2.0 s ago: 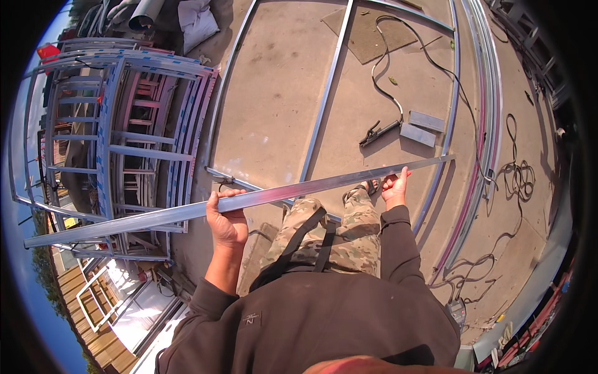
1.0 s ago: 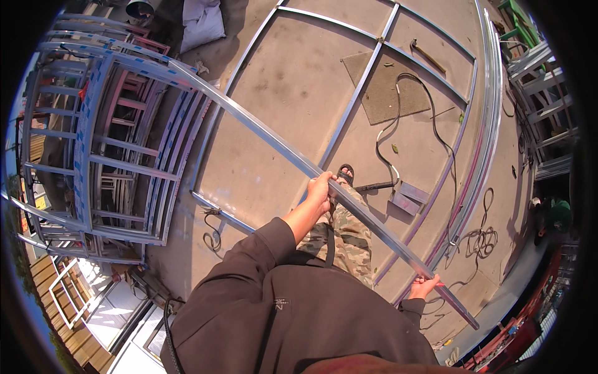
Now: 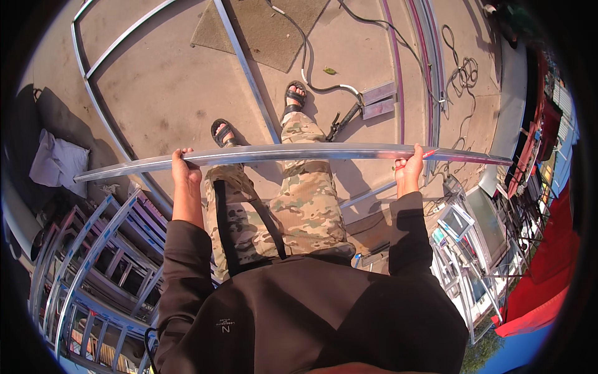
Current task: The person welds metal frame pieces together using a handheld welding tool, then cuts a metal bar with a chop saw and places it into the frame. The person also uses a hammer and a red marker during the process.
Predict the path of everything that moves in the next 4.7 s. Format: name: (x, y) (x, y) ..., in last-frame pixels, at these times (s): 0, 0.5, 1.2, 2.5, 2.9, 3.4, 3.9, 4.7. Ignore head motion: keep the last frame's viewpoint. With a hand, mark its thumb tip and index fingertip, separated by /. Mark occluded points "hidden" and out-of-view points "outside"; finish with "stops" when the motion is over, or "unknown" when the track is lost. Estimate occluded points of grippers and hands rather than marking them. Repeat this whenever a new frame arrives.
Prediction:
long square metal tube: (294, 151) (237, 114) (269, 84) (273, 53) (263, 57) (246, 63) (241, 64) (240, 67)
red marker: (427, 155) (393, 86) (306, 67) (346, 38) (350, 39) (308, 43) (279, 57) (278, 60)
left hand: (178, 149)/(180, 150) (184, 125)/(184, 127) (255, 98)/(248, 89) (219, 81)/(215, 76) (223, 78)/(217, 74) (232, 73)/(225, 70) (236, 71)/(228, 68) (238, 73)/(230, 69)
right hand: (417, 142)/(410, 148) (385, 79)/(381, 86) (299, 67)/(299, 74) (339, 35)/(337, 42) (344, 37)/(343, 43) (306, 41)/(301, 29) (265, 59)/(260, 59) (264, 63)/(261, 62)

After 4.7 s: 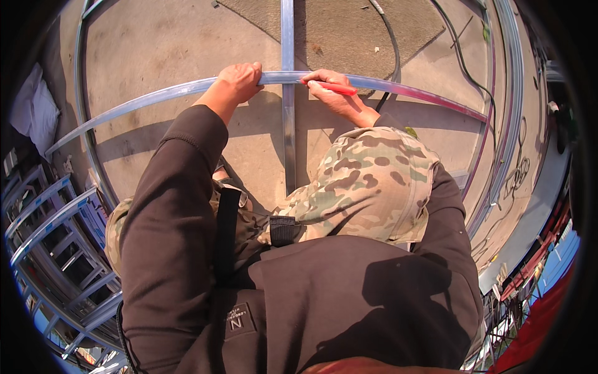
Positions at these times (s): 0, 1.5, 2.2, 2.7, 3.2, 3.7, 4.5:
long square metal tube: (266, 78) (444, 271) outside hidden hidden outside (340, 372)
red marker: (335, 88) (425, 222) (338, 366) (233, 325) (282, 357) outside (303, 356)
left hand: (260, 86)/(250, 75) (323, 270)/(312, 233) outside unknown
right hand: (310, 85)/(304, 81) (494, 278)/(490, 280) outside outside outside outside outside

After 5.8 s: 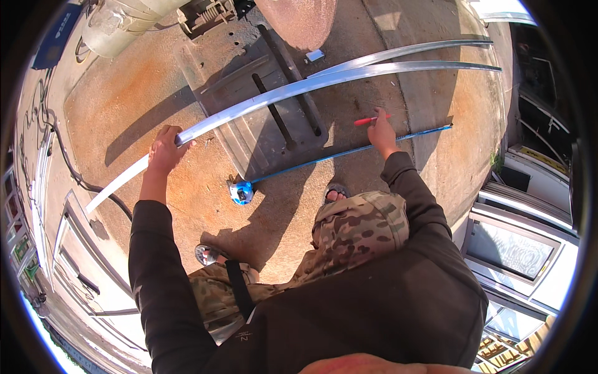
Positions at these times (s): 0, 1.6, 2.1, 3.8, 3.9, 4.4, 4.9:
long square metal tube: (266, 98) (264, 71) (239, 83) (232, 87) stops
red marker: (368, 121) (352, 137) stops
chop saw: (248, 23) outside (168, 74) (201, 88) (194, 87) (204, 81) (217, 80)
left hand: (191, 144)/(179, 133) (225, 105)/(209, 101) stops

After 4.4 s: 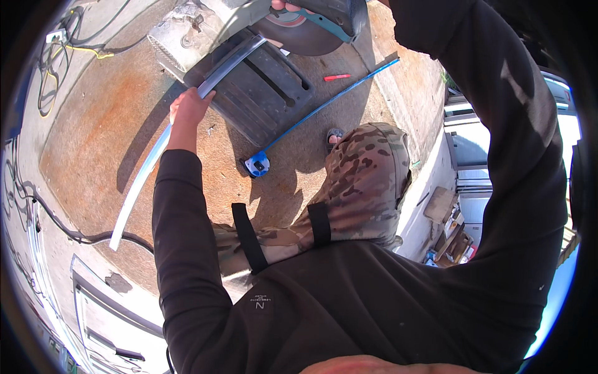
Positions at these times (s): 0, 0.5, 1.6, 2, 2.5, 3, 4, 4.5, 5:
chop saw: (266, 24) (268, 26) (263, 29) (266, 25) (263, 29) (260, 29) (258, 31) stops
right hand: outside/(263, 11) outside/(261, 9) (248, 5)/(254, 14) (242, 1)/(249, 9) outside/(246, 6) (240, 1)/(247, 7) (247, 1)/(255, 9) (247, 1)/(258, 11) (248, 3)/(263, 15)

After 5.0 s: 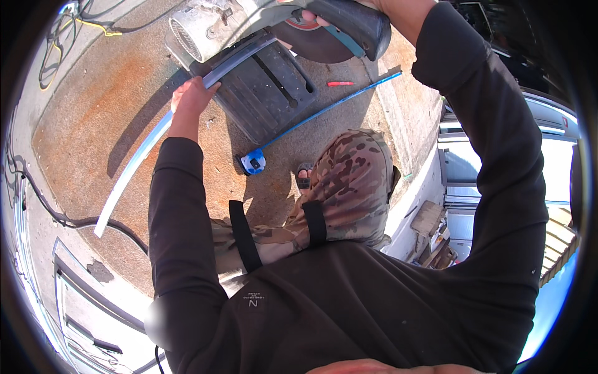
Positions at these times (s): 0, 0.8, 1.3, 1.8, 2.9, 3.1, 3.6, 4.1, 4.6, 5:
right hand: outside/(288, 11) (282, 6)/(287, 16) (279, 8)/(287, 18) (278, 9)/(287, 20) (283, 16)/(300, 32) stops

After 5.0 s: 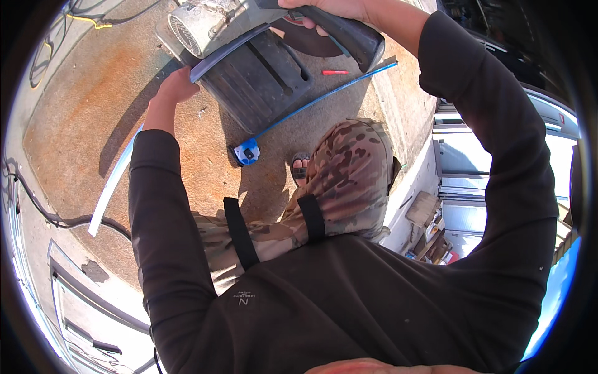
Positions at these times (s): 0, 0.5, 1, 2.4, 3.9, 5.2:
long square metal tube: (195, 75) (186, 83) (187, 82) (183, 85) (179, 105) (379, 118)
chop saw: (274, 21) (273, 20) (275, 20) (272, 22) outside outside
left hand: (198, 83)/(191, 74) (197, 82)/(189, 73) (197, 82)/(191, 72) (194, 84)/(187, 76) (191, 99)/(186, 89) outside
right hand: (282, 2)/(299, 19) outside/(295, 13) outside/(297, 15) (271, 0)/(275, 12) unknown

